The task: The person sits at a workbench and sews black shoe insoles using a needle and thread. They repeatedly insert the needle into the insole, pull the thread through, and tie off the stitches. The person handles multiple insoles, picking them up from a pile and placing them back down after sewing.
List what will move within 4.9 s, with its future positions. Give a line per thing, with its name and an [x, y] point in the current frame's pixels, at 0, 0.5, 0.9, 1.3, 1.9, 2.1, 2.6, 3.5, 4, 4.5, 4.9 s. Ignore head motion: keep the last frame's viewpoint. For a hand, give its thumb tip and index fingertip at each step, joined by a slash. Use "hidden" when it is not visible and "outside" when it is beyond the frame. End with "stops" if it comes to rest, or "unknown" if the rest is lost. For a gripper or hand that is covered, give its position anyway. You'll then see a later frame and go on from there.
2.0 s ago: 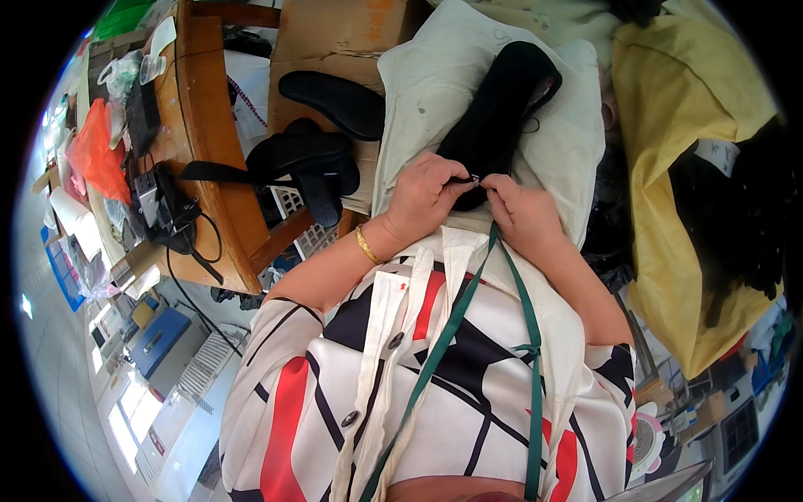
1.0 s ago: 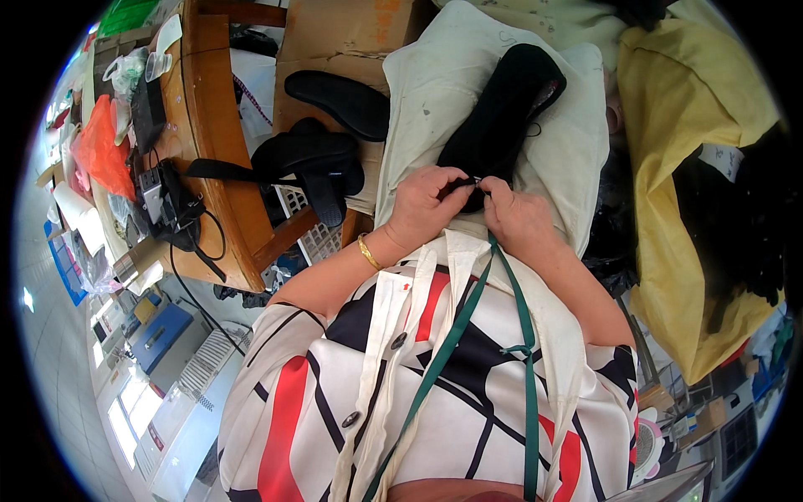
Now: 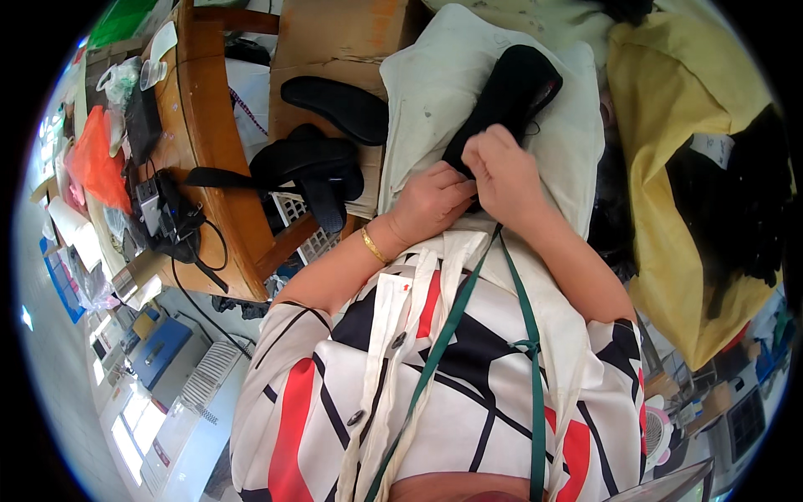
black fabric shoe with bow: [504, 113] [498, 125] [496, 125] [497, 125] [455, 69] [437, 129] [447, 122] [448, 117] [451, 124] stops
needle with black thread: [529, 136] [598, 84] [645, 80] [645, 82] [644, 84] [630, 103] [516, 78] [480, 91] [454, 101] [496, 163] [492, 133]
left hand: [467, 197]/[476, 187] [465, 192]/[476, 178] [465, 185]/[467, 179] [462, 194]/[433, 173] [378, 68]/[375, 41] [409, 34]/[424, 30] [432, 97]/[419, 86] [442, 88]/[435, 67] [443, 92]/[440, 67] [453, 100]/[433, 66] [461, 75]/[431, 68]
right hand: [470, 156]/[477, 159] [642, 41]/[617, 35] unknown

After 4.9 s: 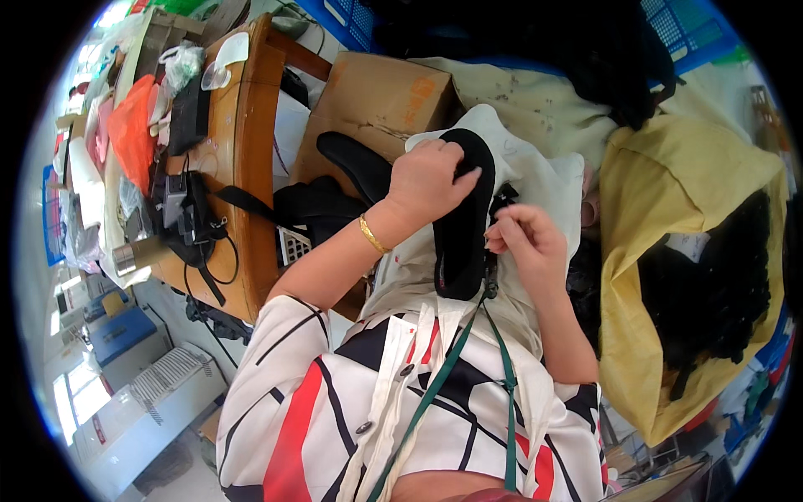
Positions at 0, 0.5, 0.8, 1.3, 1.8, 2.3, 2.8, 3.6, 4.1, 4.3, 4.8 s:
black fabric shoe with bow: [463, 217] [459, 217] [459, 216] [458, 216] [458, 217] [457, 218] [459, 219] [462, 218] [465, 220] [465, 227] [475, 230]
needle with black thread: [491, 231] [463, 182] [462, 184] [462, 184] [461, 179] [461, 178] [461, 165] [608, 195] [498, 159] [497, 153] [500, 220]
left hand: [476, 176]/[454, 165] [454, 166]/[453, 167] [454, 167]/[454, 168] [454, 168]/[453, 169] [452, 164]/[449, 172] [453, 165]/[450, 172] [455, 168]/[452, 176] [459, 168]/[452, 173] [450, 185]/[460, 159] [456, 189]/[461, 161] [478, 190]/[501, 181]
right hand: [503, 224]/[498, 216] [471, 199]/[469, 195] [471, 199]/[468, 195] [471, 201]/[466, 197] [469, 188]/[469, 186] [469, 188]/[472, 184] [469, 171]/[474, 170] [642, 189]/[642, 189] [504, 163]/[506, 156] [508, 144]/[493, 152] [521, 229]/[502, 247]

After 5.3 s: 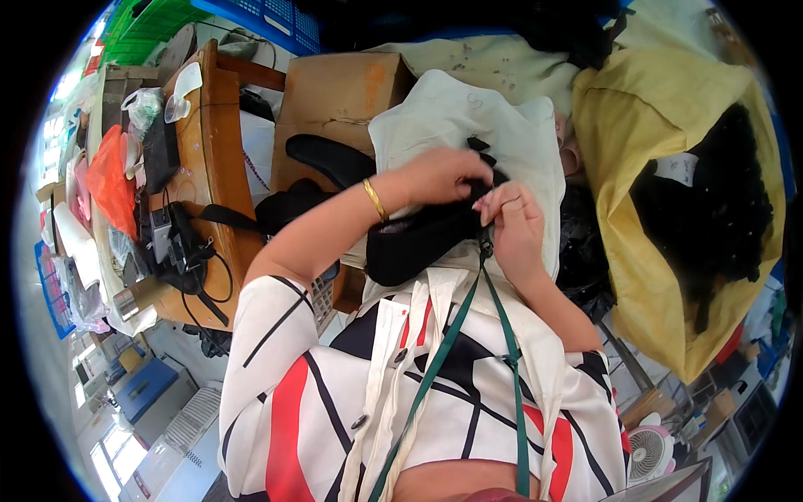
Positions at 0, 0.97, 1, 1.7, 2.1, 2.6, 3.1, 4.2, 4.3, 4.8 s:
needle with black thread: [483, 197] [512, 209] [500, 212] [491, 187] [577, 214] [595, 219] [527, 203] [471, 196] [470, 197] [552, 203]
left hand: [463, 188]/[486, 181] [461, 209]/[450, 206] [461, 208]/[451, 205] [452, 191]/[450, 196] [447, 193]/[438, 196] [464, 194]/[450, 181] [467, 187]/[461, 174] [462, 206]/[457, 211] [461, 199]/[457, 204] [469, 212]/[464, 208]
right hand: [515, 185]/[501, 204] [529, 221]/[529, 210] [514, 217]/[513, 206] [506, 184]/[503, 186] [587, 212]/[583, 213] [607, 215]/[606, 215] [537, 212]/[540, 196] [482, 203]/[484, 200] [482, 203]/[482, 200] [577, 193]/[573, 193]

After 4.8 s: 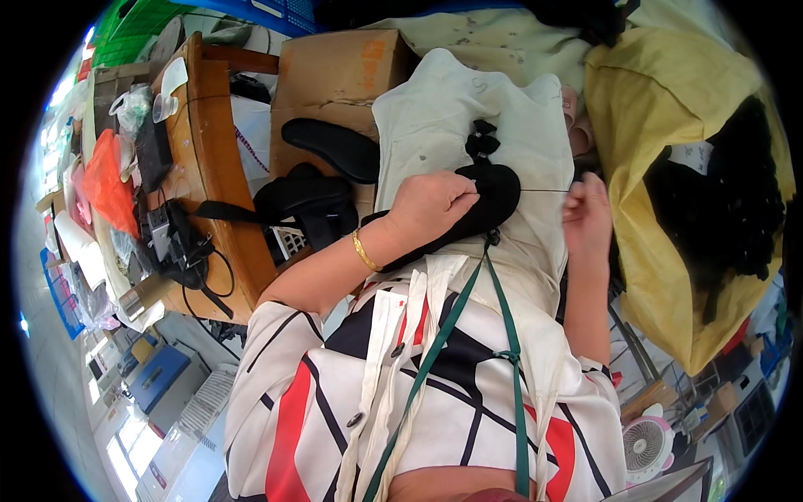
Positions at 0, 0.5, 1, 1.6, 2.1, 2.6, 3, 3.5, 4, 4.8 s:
black fabric shoe with bow: [452, 226] [456, 225] [458, 225] [448, 217] [449, 217] [446, 219] [447, 220] [460, 214] [458, 176] [433, 166]
needle with black thread: [562, 191] [588, 196] [672, 204] [521, 168] [532, 171] [532, 171] [532, 171] [532, 171] [553, 178] [519, 152]
metal thread snips: [493, 236] [493, 236] [493, 236] [493, 236] [511, 238] [490, 193] [488, 192] [485, 231] stops
left hand: [474, 199]/[469, 194] [466, 201]/[469, 196] [481, 189]/[475, 191] [476, 174]/[471, 175] [479, 173]/[475, 175] [481, 177]/[476, 180] [482, 178]/[477, 179] [474, 223]/[472, 214] [454, 209]/[463, 198] [469, 205]/[460, 193]
right hand: [590, 181]/[585, 180] [602, 189]/[598, 187] [721, 206]/[716, 198] [513, 196]/[522, 196] [518, 244]/[517, 233] [497, 200]/[505, 197] [493, 197]/[503, 195] [516, 216]/[521, 212] [561, 181]/[552, 177] [484, 186]/[497, 182]

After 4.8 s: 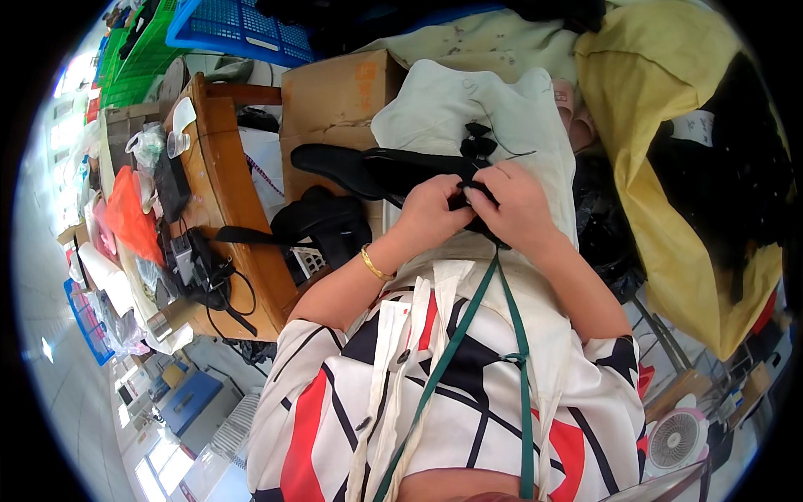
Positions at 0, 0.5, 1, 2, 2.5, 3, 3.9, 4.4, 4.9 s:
black fabric shoe with bow: [429, 174] [460, 165] [484, 164] [714, 113] hidden hidden hidden hidden hidden
needle with black thread: [508, 148] [527, 142] hidden hidden [562, 164] [549, 162] [518, 158] [527, 157] [541, 164]
metal thread snips: [483, 231] [483, 231] [483, 231] [483, 231] [483, 231] [483, 231] [483, 231] [483, 224] [494, 177]
black bow with silver center: [484, 148] [484, 148] [484, 148] [484, 148] [486, 147] [481, 180] [472, 192] [460, 181] [456, 183]
left hand: [470, 208]/[460, 198] [432, 133]/[467, 161] [432, 126]/[488, 157] [444, 139]/[453, 137] [485, 157]/[472, 156] [470, 173]/[480, 182] [460, 199]/[464, 186] [455, 190]/[454, 175] [449, 192]/[451, 179]
right hand: [479, 187]/[491, 182] [531, 154]/[527, 160] [526, 152]/[522, 172] [729, 189]/[716, 171] [575, 161]/[565, 160] [489, 175]/[488, 175] [485, 191]/[486, 186] [490, 208]/[504, 205] [501, 184]/[496, 183]

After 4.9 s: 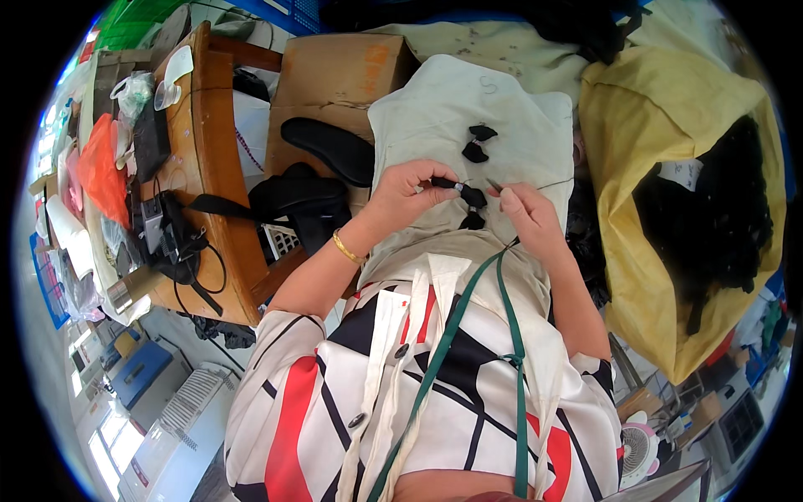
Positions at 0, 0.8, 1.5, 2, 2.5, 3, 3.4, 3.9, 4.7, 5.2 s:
needle with black thread: [547, 186] [546, 186] [488, 204] [485, 216] [479, 224] [477, 214] [470, 223] [614, 178] [479, 191] [470, 172]
metal thread snips: [497, 188] [498, 207] [481, 214] [481, 214] [481, 214] [481, 214] [481, 214] [481, 214] [481, 214] hidden
black bow with silver center: [459, 187] [467, 203] [462, 206] [467, 219] [467, 233] [467, 230] [465, 223] [434, 197] [459, 195] [452, 196]
black fabric shoe: [330, 148] [330, 148] [330, 148] [330, 148] [330, 148] [330, 148] [330, 148] [330, 148] [335, 150] [352, 106]
left hand: [451, 195]/[455, 183] [456, 211]/[461, 196] [452, 211]/[461, 198] [451, 218]/[468, 210] [459, 234]/[470, 225] [461, 233]/[466, 223] [465, 234]/[468, 224] [430, 198]/[427, 194] [330, 136]/[317, 144] [312, 80]/[329, 70]
right hand: [502, 197]/[495, 194] [488, 208]/[489, 209] [503, 209]/[499, 202] [498, 226]/[490, 220] [487, 234]/[483, 233] [482, 224]/[478, 212] [466, 236]/[474, 232] [663, 171]/[658, 174] [481, 201]/[482, 194] [460, 195]/[464, 186]

